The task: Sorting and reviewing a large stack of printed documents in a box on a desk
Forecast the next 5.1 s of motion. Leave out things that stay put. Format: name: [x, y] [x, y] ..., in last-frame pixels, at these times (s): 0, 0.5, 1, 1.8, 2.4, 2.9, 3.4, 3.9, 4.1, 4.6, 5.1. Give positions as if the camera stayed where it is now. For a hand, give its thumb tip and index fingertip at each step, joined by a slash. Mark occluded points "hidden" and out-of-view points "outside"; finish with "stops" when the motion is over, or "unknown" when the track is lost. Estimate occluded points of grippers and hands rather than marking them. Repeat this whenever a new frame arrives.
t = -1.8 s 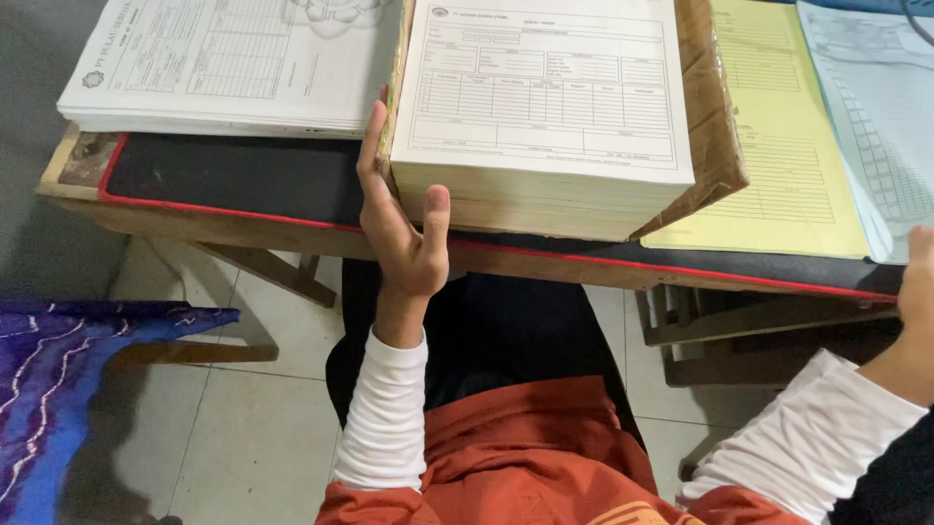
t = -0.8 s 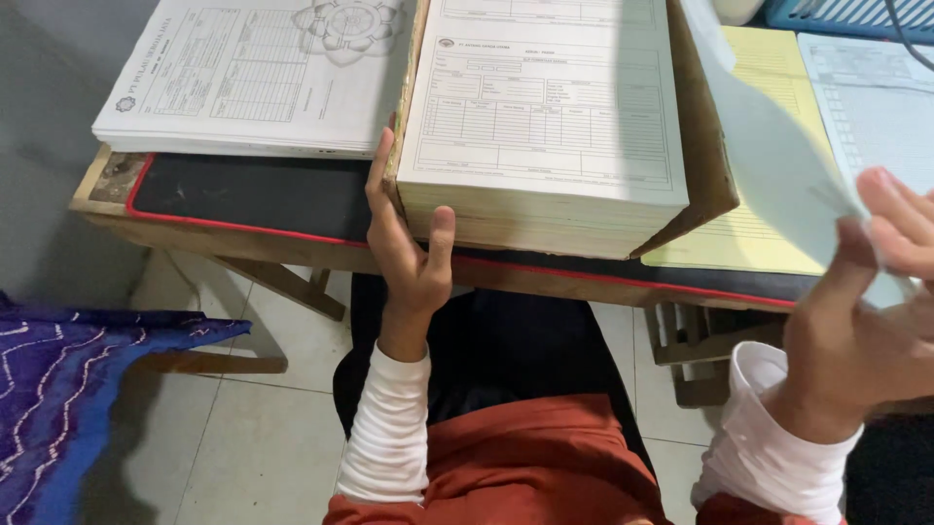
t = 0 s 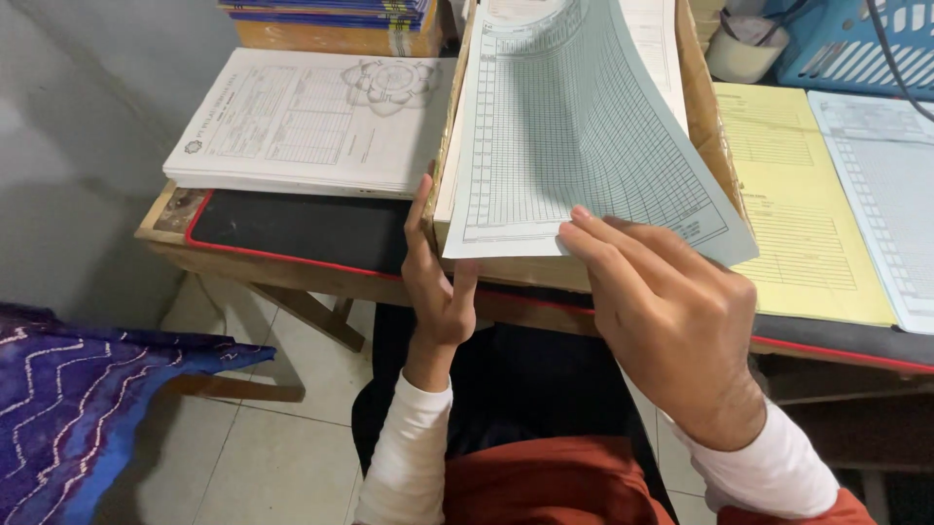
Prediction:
light blue grid form sheet: [581, 131] [564, 133] [579, 121] [575, 112] stops
yellow form sheet with two tables: [792, 197] [792, 197] [792, 197] [792, 197] [792, 197] [792, 197] [792, 197] [792, 197] [792, 197] [783, 200] [828, 212]
left hand: [469, 256]/[422, 181] [469, 255]/[422, 183] [453, 230]/[423, 181] [450, 232]/[424, 188] [471, 240]/[409, 192] [493, 254]/[436, 211] [501, 261]/[426, 208] [479, 268]/[427, 215] [452, 248]/[419, 180] [440, 258]/[430, 181] [434, 263]/[421, 181]
right hand: [615, 233]/[565, 236] [578, 243]/[545, 238] [554, 251]/[539, 229] [682, 229]/[756, 174] [642, 255]/[684, 230] [632, 268]/[706, 223] [593, 296]/[734, 214] [693, 293]/[743, 225] [685, 299]/[727, 233] [788, 320]/[797, 231] [874, 245]/[877, 271]

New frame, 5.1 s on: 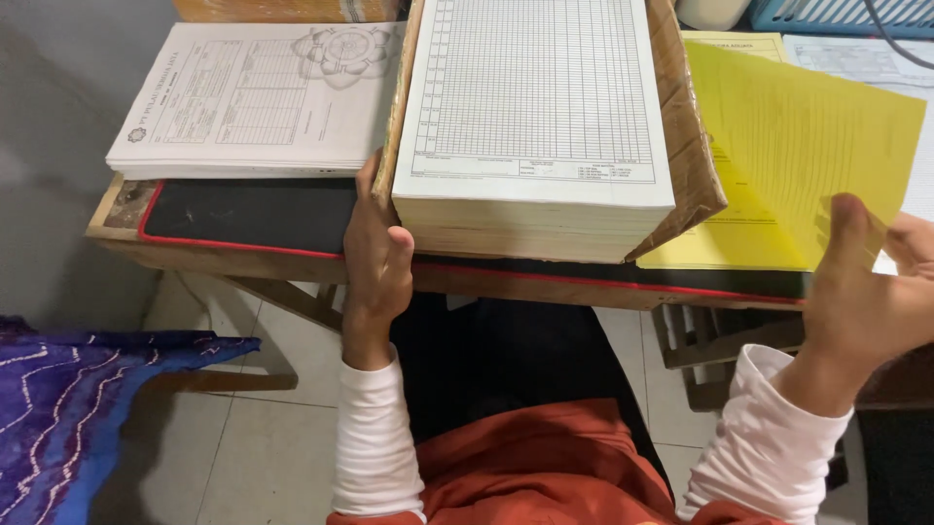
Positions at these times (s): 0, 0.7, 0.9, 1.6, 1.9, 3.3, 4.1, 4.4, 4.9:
yellow form sheet with two tables: [803, 153] [584, 74] [535, 82] [533, 78] stops
left hand: [397, 236]/[380, 151] [398, 236]/[381, 153] [399, 238]/[380, 153] [397, 234]/[385, 154] [398, 238]/[388, 152] [417, 202]/[403, 150] [349, 185]/[342, 111] [363, 181]/[371, 141] [318, 159]/[326, 140]
right hand: [850, 187]/[853, 214] [621, 160]/[580, 186] [576, 182]/[533, 189] [549, 190]/[507, 187] [523, 252]/[515, 175] [636, 211]/[659, 183] [632, 212]/[671, 177] [631, 214]/[666, 184] [628, 215]/[661, 188]

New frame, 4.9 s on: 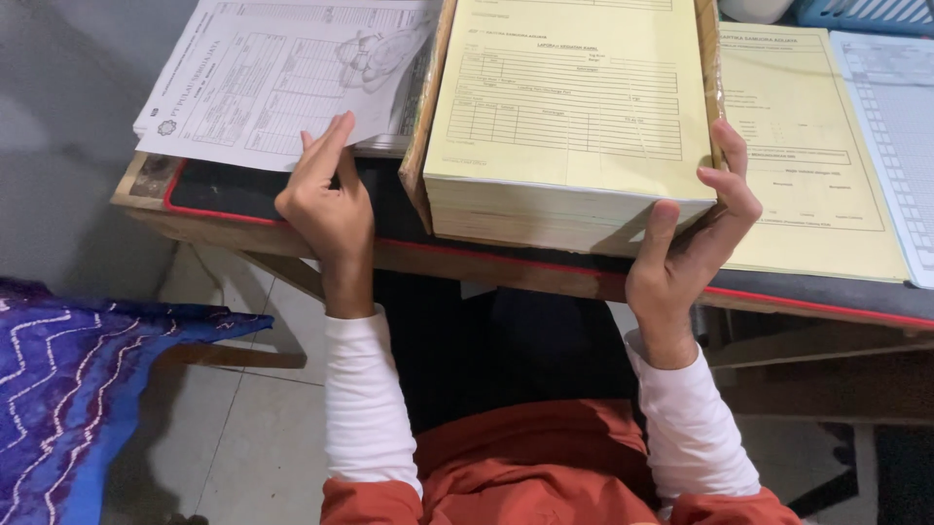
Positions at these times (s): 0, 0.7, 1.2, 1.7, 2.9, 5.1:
white form sheet with lotus emblem: [292, 76] [293, 109] [592, 155] [578, 118] [561, 109] [561, 109]
left hand: [344, 135]/[353, 115] [315, 152]/[325, 132] [578, 291]/[605, 286] [535, 288]/[477, 207] [487, 194]/[387, 107] [459, 208]/[420, 162]
right hand: [665, 206]/[701, 179] [672, 206]/[696, 188] [650, 218]/[712, 186] [663, 218]/[736, 179] [684, 219]/[723, 182] unknown

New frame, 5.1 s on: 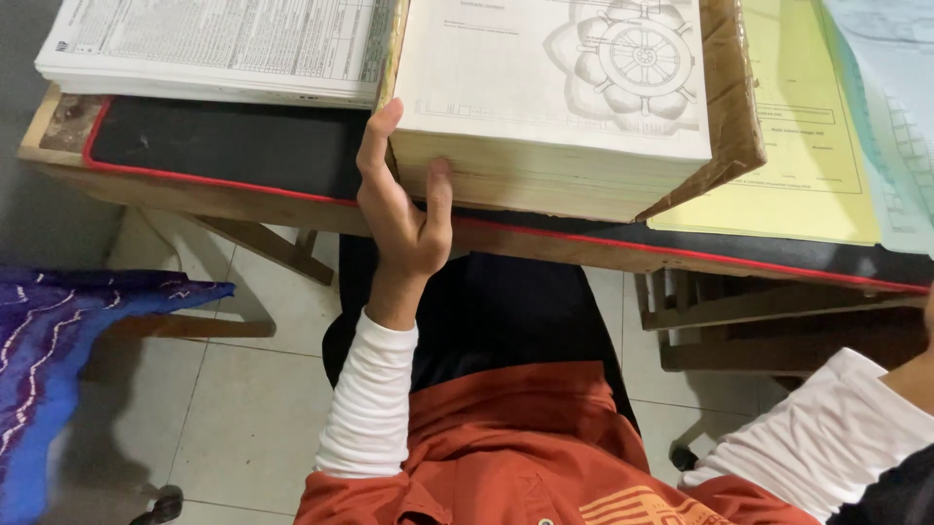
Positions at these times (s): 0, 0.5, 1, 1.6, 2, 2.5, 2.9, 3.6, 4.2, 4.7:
light blue grid form sheet: hidden hidden [817, 101] [595, 79] [594, 48] [578, 49] stops
left hand: [436, 163]/[390, 108] [436, 163]/[391, 110] [441, 162]/[396, 111] [434, 193]/[332, 87] [421, 112]/[470, 95] [482, 131]/[429, 58] [444, 124]/[372, 47] [437, 141]/[401, 74] [443, 165]/[377, 89] [447, 169]/[377, 93]

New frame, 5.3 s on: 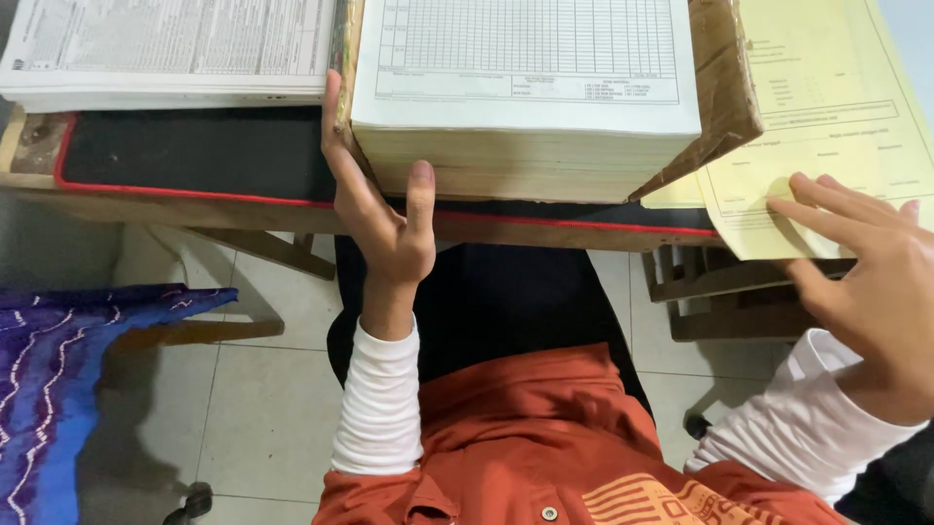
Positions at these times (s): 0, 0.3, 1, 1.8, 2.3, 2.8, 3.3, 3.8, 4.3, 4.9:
yellow form sheet with signature box: [825, 109] [818, 147] [768, 56] [525, 14] [529, 24] stops
white checklist form sheet: [172, 32] [172, 32] [172, 32] [172, 32] [172, 32] [172, 32] [168, 53] [113, 88] [607, 99] [469, 23]
left hand: [417, 163]/[331, 91] [415, 166]/[326, 92] [418, 168]/[331, 91] [401, 181]/[326, 89] [377, 119]/[324, 46] [397, 149]/[340, 57] [334, 115]/[320, 57] [195, 130]/[197, 115] [484, 201]/[507, 192] [377, 167]/[401, 134]
right hand: [793, 258]/[774, 199] [836, 178]/[846, 177] [853, 140]/[786, 36] [444, 174]/[443, 30] [651, 131]/[718, 26] [600, 135]/[666, 66] [610, 136]/[666, 78] [624, 137]/[673, 86] [661, 134]/[851, 68] [641, 172]/[784, 97]

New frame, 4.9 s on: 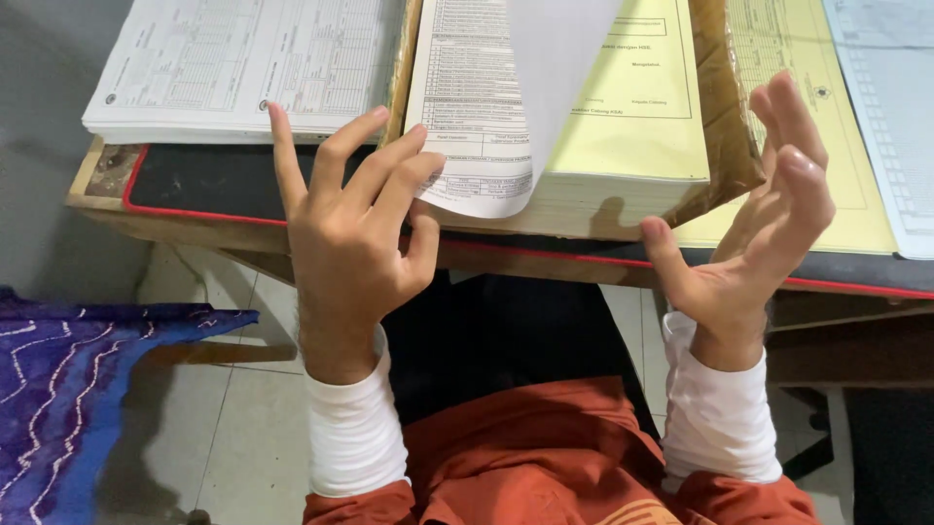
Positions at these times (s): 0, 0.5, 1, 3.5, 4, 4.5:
white checklist form sheet: [504, 80] [542, 76] [561, 59] hidden outside outside
left hand: [415, 196]/[438, 168] [474, 173]/[442, 133] [471, 167]/[436, 109] unknown
right hand: [650, 209]/[771, 149] [611, 204]/[681, 121] [649, 143]/[684, 90] unknown

